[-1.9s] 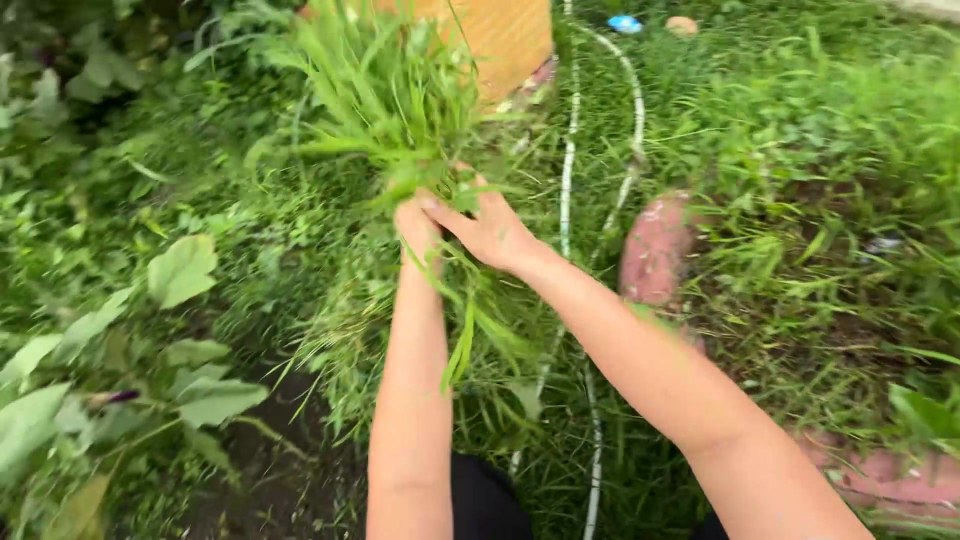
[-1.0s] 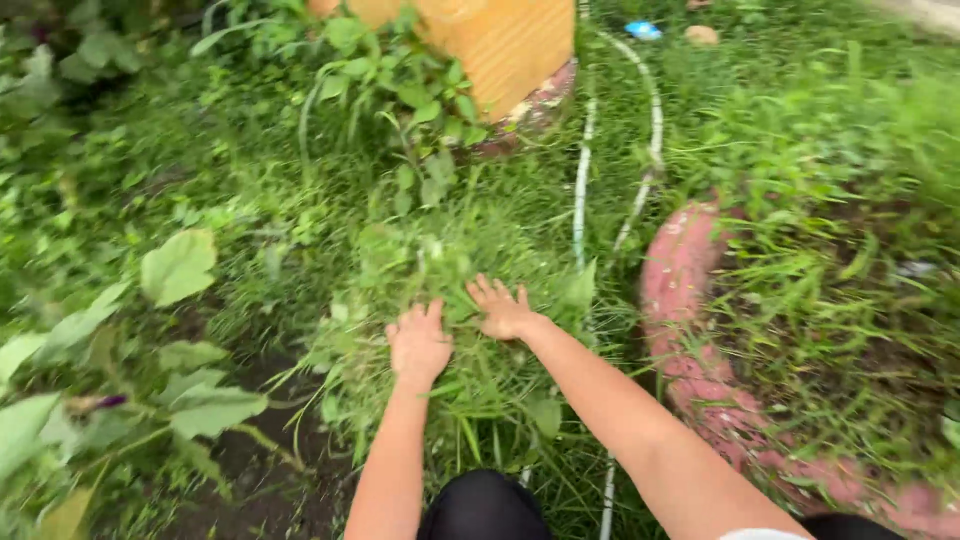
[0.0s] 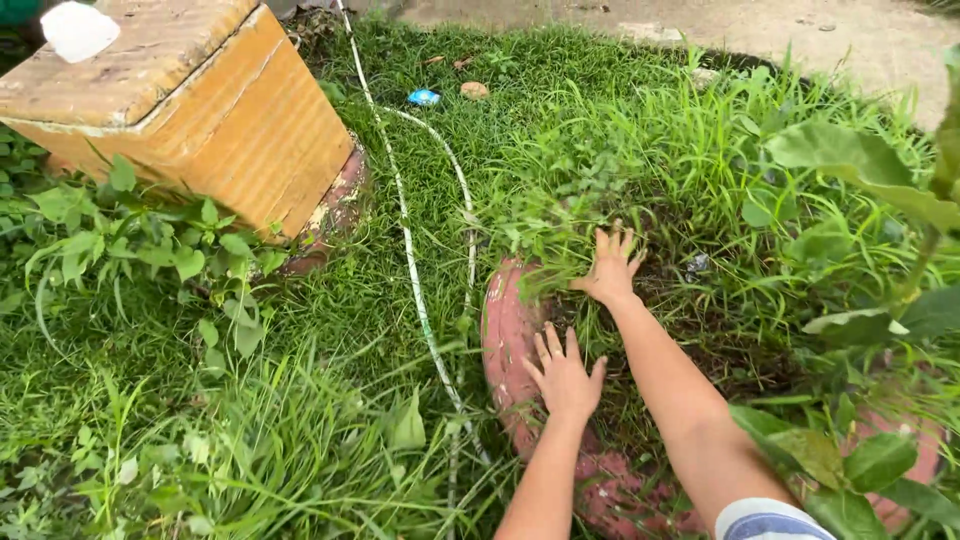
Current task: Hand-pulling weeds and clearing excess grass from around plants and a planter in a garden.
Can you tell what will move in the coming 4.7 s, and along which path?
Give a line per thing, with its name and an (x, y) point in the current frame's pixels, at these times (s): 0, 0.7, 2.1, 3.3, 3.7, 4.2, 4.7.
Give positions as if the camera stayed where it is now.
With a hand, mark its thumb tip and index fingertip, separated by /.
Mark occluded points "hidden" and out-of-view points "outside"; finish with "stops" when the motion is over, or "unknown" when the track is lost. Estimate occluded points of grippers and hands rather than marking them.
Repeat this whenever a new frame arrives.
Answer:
bunch of small-leaved weeds: (578, 202) (558, 227) (596, 197) (571, 275) (582, 314) (451, 344) (533, 327)
left hand: (601, 362)/(565, 329) (606, 352)/(577, 321) (620, 390)/(593, 339) (624, 383)/(579, 336) (602, 365)/(579, 348) (471, 418)/(444, 419) (583, 405)/(552, 393)
right hand: (570, 286)/(605, 227) (579, 282)/(579, 277) (620, 226)/(650, 221) (595, 319)/(596, 309) (599, 409)/(606, 405) (600, 329)/(603, 261) (574, 289)/(582, 282)

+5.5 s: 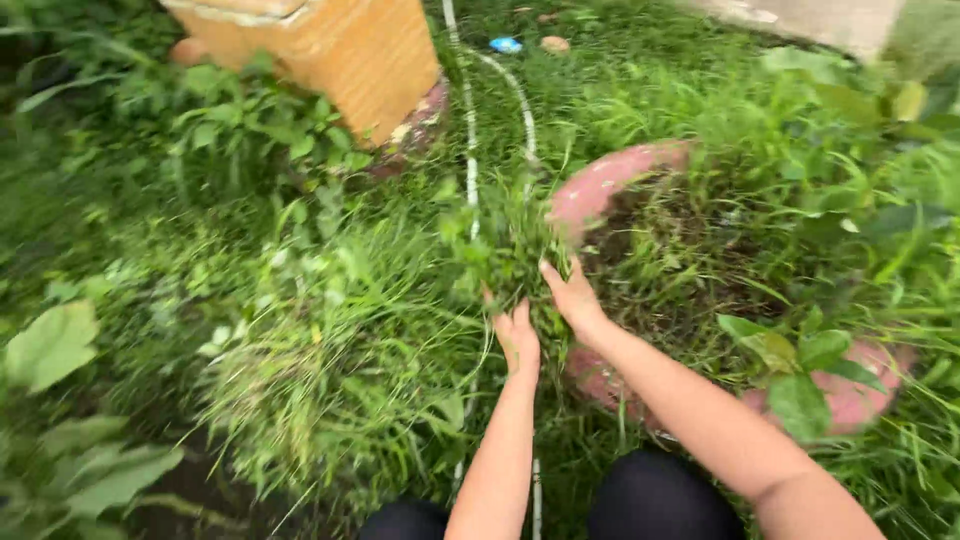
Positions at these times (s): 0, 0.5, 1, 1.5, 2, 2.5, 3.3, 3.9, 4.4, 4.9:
bunch of small-leaved weeds: (502, 247) (255, 189) (311, 300) (315, 301) (315, 301) hidden hidden hidden hidden hidden
bunch of long grass with roots: hidden hidden hidden hidden (926, 270) (926, 270) (913, 248) (959, 219) (922, 249) (867, 222)
left hand: (524, 301)/(485, 277) (284, 321)/(216, 283) (339, 374)/(299, 347) (318, 380)/(242, 353) (768, 405)/(748, 363) (819, 349)/(809, 319) (800, 285)/(771, 288) (864, 246)/(892, 252) (811, 280)/(812, 273) (777, 251)/(773, 245)
right hand: (545, 263)/(568, 255) (291, 260)/(343, 227) (323, 345)/(326, 311) (433, 336)/(420, 285) (808, 445)/(801, 420) (820, 340)/(878, 318) (881, 309)/(931, 301) (921, 292)/outside (885, 317)/(903, 298) (866, 269)/(857, 258)

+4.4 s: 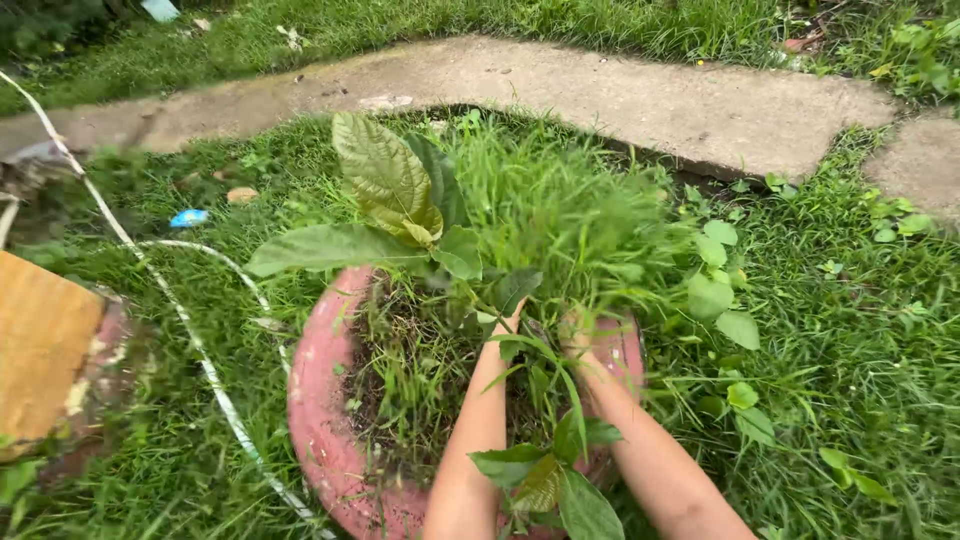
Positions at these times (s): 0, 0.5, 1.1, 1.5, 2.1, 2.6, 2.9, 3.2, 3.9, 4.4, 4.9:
bunch of long grass with roots: (570, 240) (523, 242) (466, 291) (498, 300) (450, 324) (448, 329) (455, 328) (472, 336) (451, 414) outside outside
left hand: (526, 306)/(527, 295) (482, 303)/(479, 297) (451, 279)/(465, 272) (426, 304)/(444, 304) (410, 316)/(427, 316) (416, 344)/(430, 344) (412, 343)/(426, 341) (423, 346)/(436, 350) (405, 411)/(412, 431) outside outside
right hand: (571, 329)/(570, 305) (535, 293)/(524, 287) (540, 277)/(550, 220) (552, 280)/(543, 269) (515, 263)/(500, 231) (520, 272)/(503, 270) (525, 301)/(517, 286) (578, 352)/(579, 346) (439, 301)/(448, 281) outside outside

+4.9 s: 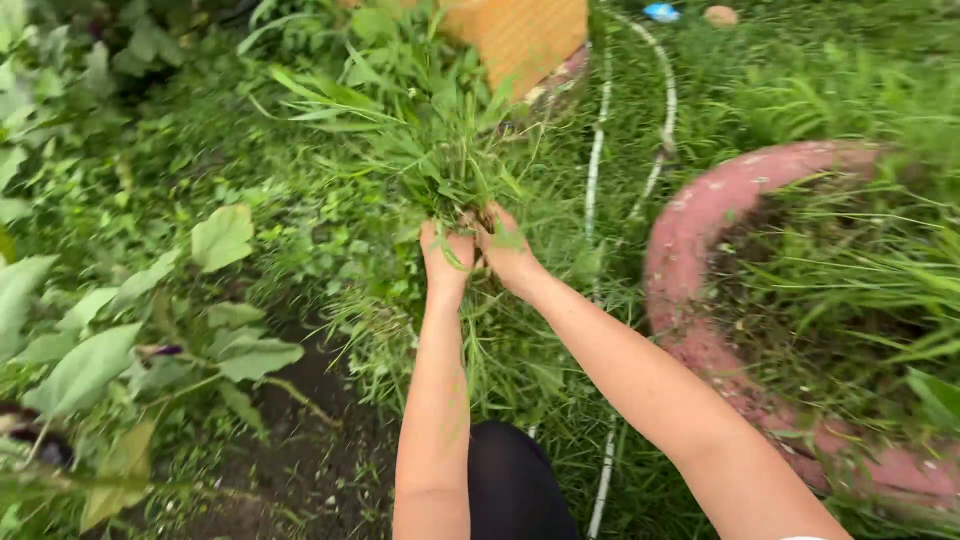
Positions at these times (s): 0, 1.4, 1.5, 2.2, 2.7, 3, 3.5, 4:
tuft of bright green grass: hidden (933, 138) (933, 138) outside (959, 128) (950, 132) (861, 164) (817, 214)
left hand: (466, 226)/(458, 209) (548, 185)/(542, 129) (730, 206)/(732, 159) (852, 211)/(856, 198) (749, 241)/(752, 210) (749, 243)/(754, 207) (757, 247)/(762, 207) (750, 245)/(754, 204)
right hand: (481, 223)/(481, 201) (872, 267)/outside (914, 270)/outside (885, 191)/(934, 177) (874, 201)/(957, 205) (860, 195)/(933, 186) (844, 234)/(856, 237) (747, 274)/(755, 295)

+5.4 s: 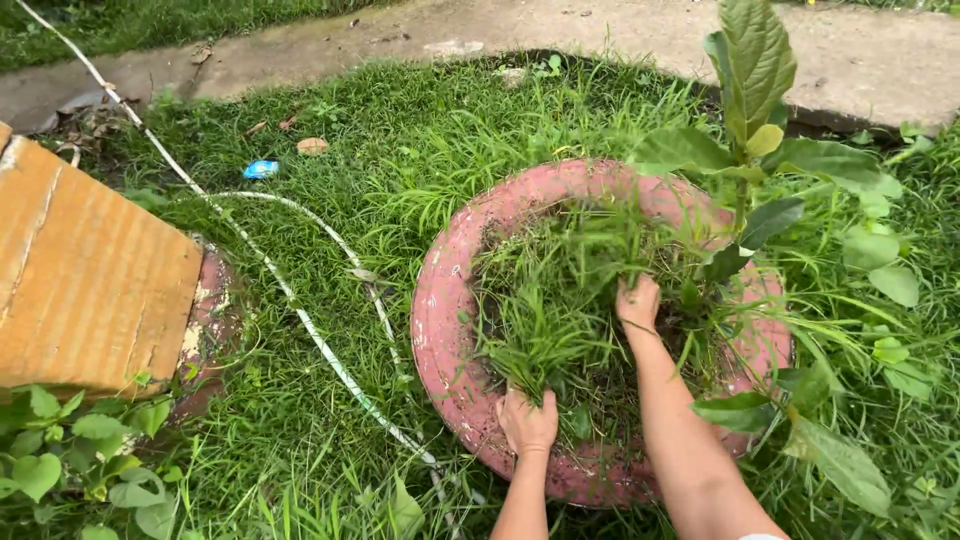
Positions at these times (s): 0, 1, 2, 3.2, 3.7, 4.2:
tuft of bright green grass: (537, 337) (553, 294) (527, 329) (464, 374) (322, 436) (471, 399)
left hand: (548, 389)/(528, 377) (560, 341)/(541, 330) (558, 371)/(549, 369) (497, 378)/(496, 379) (384, 430)/(374, 430) (487, 437)/(489, 420)
right hand: (621, 278)/(626, 268) (630, 277)/(658, 221) (570, 367)/(568, 353) (508, 401)/(511, 400) (535, 318)/(539, 239) (534, 261)/(538, 271)

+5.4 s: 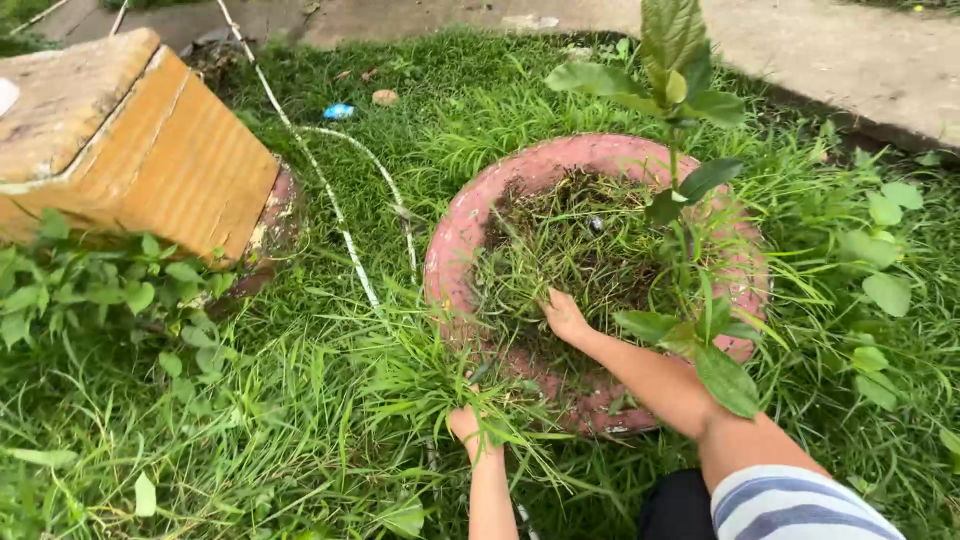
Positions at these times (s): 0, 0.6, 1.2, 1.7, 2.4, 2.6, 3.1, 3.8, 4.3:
tuft of bright green grass: (442, 375) (186, 380) (85, 521) (119, 496) (110, 496) (110, 496) hidden hidden hidden
heap of pulled grass and weeds: (225, 472) (225, 472) (225, 472) (225, 472) (225, 472) (225, 472) (296, 458) (333, 436) (329, 425)
left hand: (470, 374)/(473, 380) (272, 404)/(271, 391) (246, 476)/(193, 466) (261, 475)/(202, 461) (256, 466)/(199, 451) (262, 469)/(205, 454) (133, 523)/(133, 523) outside/(223, 524) (194, 529)/(217, 505)
right hand: (543, 306)/(537, 296) (322, 380)/(298, 355) (152, 472)/(114, 437) (242, 439)/(234, 416) (239, 431)/(230, 408) (245, 433)/(235, 410) (269, 422)/(266, 401) (333, 358)/(342, 338) (334, 357)/(339, 339)

